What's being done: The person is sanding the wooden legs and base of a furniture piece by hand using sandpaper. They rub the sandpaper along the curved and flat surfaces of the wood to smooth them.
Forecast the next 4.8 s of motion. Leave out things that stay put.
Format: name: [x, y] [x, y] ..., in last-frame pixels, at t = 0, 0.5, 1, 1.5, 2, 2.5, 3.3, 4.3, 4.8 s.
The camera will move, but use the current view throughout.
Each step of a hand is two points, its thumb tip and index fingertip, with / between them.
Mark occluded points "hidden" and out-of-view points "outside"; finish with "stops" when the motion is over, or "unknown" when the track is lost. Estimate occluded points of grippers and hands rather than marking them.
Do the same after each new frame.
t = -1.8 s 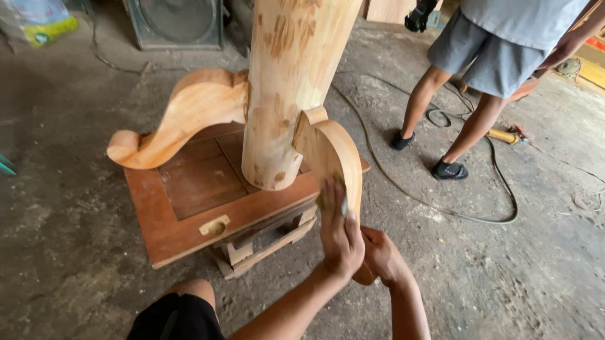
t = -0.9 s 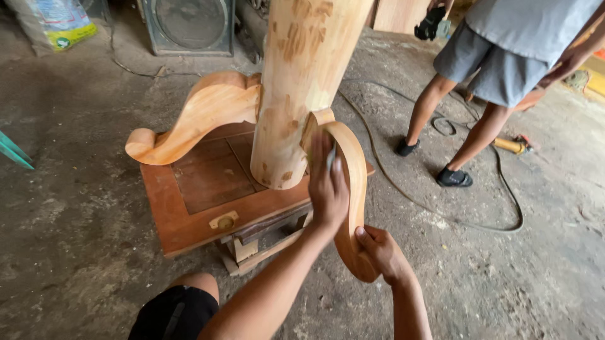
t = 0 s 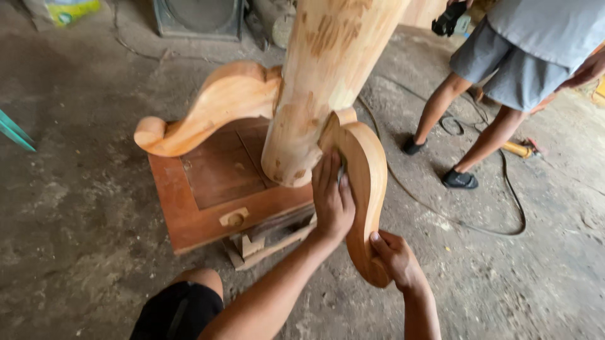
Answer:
folded piece of sandpaper: [338, 167] [338, 141] [344, 163] [328, 195] [333, 194] [371, 142] [362, 117] [408, 225] [387, 214]
left hand: [343, 174]/[337, 151] [338, 160]/[334, 138] [349, 171]/[349, 152] [338, 199]/[338, 177] [328, 195]/[330, 175] [376, 143]/[367, 135] [356, 124]/[344, 139] [289, 136]/[287, 127] [273, 51]/[258, 84]
right hand: [373, 232]/[370, 250] [374, 236]/[371, 256] [373, 233]/[370, 255] [372, 235]/[372, 257] [371, 234]/[369, 255] [368, 231]/[361, 246] [345, 223]/[377, 210] [404, 223]/[413, 219] [370, 222]/[386, 214]

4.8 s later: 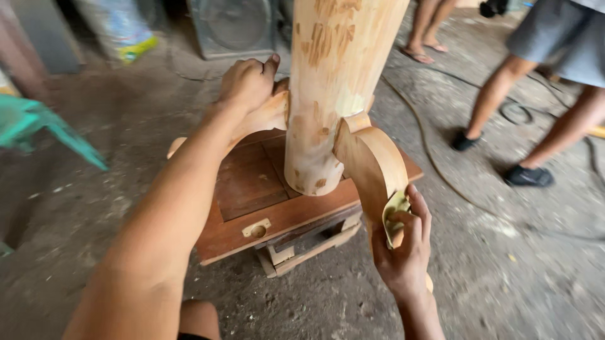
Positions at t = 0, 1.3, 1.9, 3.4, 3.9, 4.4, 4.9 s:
folded piece of sandpaper: [395, 215] [409, 268] [381, 203] hidden hidden [395, 276] [397, 279]
left hand: [274, 53]/[264, 87] [280, 70]/[270, 89] [281, 71]/[271, 88] [282, 72]/[273, 84] [277, 78]/[271, 85] [271, 79]/[268, 91] [269, 84]/[267, 92]
right hand: [378, 224]/[394, 215] [425, 267]/[438, 264] [379, 201]/[391, 210] [374, 250]/[369, 238] [384, 278]/[378, 263] [396, 285]/[393, 281] [405, 280]/[404, 285]

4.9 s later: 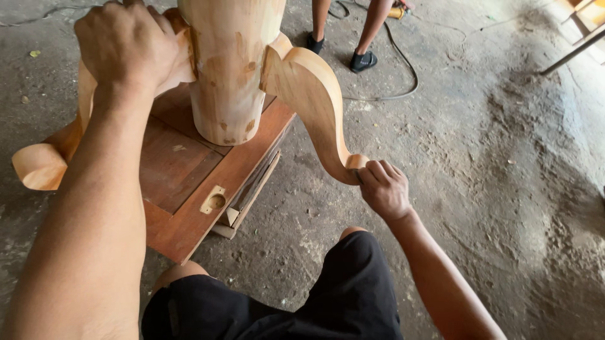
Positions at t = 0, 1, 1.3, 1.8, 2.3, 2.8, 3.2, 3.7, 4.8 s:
folded piece of sandpaper: [355, 175] [368, 179] [361, 177] [351, 173] [356, 149] [358, 166] [357, 148] [363, 158] [332, 9]
left hand: [139, 20]/[140, 34] [138, 26]/[133, 31] [130, 21]/[128, 28] [135, 24]/[129, 38] [136, 31]/[132, 42] [138, 24]/[137, 37] [143, 31]/[137, 39] [146, 19]/[135, 27] [140, 13]/[145, 40]
right hand: [361, 172]/[362, 175] [366, 176]/[377, 179] [351, 153]/[357, 159] [357, 177]/[362, 157] [342, 159]/[354, 148] [358, 168]/[349, 165] [347, 155]/[356, 150] [364, 162]/[359, 160] [303, 17]/[296, 42]

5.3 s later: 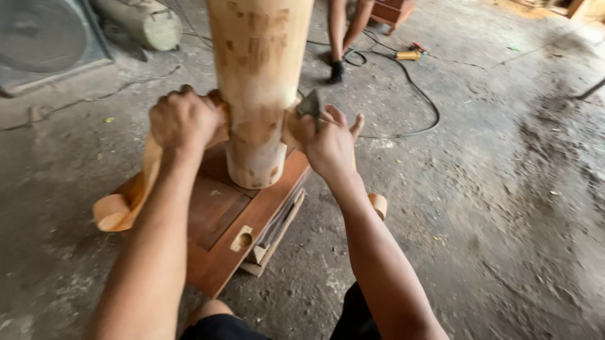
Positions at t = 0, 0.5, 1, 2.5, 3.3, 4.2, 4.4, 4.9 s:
folded piece of sandpaper: [309, 106] [378, 178] [386, 226] [375, 221] [375, 221] [375, 211] [365, 197] [389, 180]
left hand: [202, 96]/[195, 108] [196, 101]/[195, 111] [189, 102]/[187, 107] [337, 118]/[325, 122] stops
right hand: [316, 118]/[316, 120] [387, 185]/[382, 185] [386, 231]/[378, 229] [378, 223]/[368, 211] [381, 218]/[381, 199] [371, 210]/[368, 196] [364, 189]/[363, 188] [388, 187]/[381, 193]

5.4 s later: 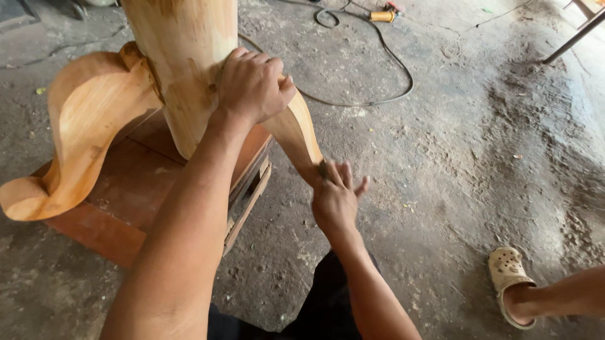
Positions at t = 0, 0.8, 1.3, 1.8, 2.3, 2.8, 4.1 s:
folded piece of sandpaper: [324, 170] [332, 169] [329, 176] [328, 175] [327, 174] [349, 155] [324, 159]
right hand: [327, 176]/[320, 165] [325, 169]/[318, 170] [323, 169]/[320, 167] [320, 173]/[312, 176] [322, 169]/[312, 173] [338, 172]/[329, 175] [327, 167]/[327, 169]

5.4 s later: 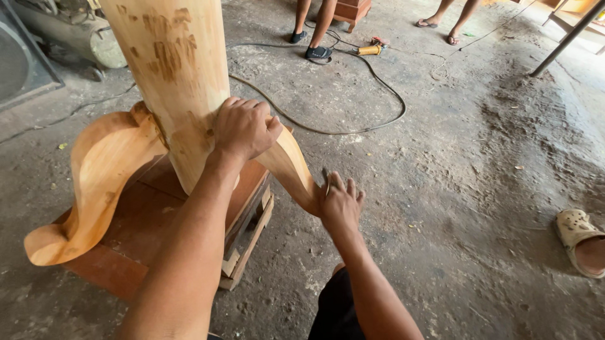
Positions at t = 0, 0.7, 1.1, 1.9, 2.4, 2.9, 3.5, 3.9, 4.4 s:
folded piece of sandpaper: [326, 180] [319, 200] [343, 209] [357, 195] [349, 203] [333, 184] [335, 178] [356, 196] [352, 204]
right hand: [327, 187]/[327, 182] [322, 202]/[317, 194] [337, 217]/[337, 207] [352, 203]/[347, 202] [343, 203]/[341, 199] [330, 187]/[331, 185] [329, 187]/[328, 189] [349, 203]/[337, 207] [347, 200]/[338, 202]

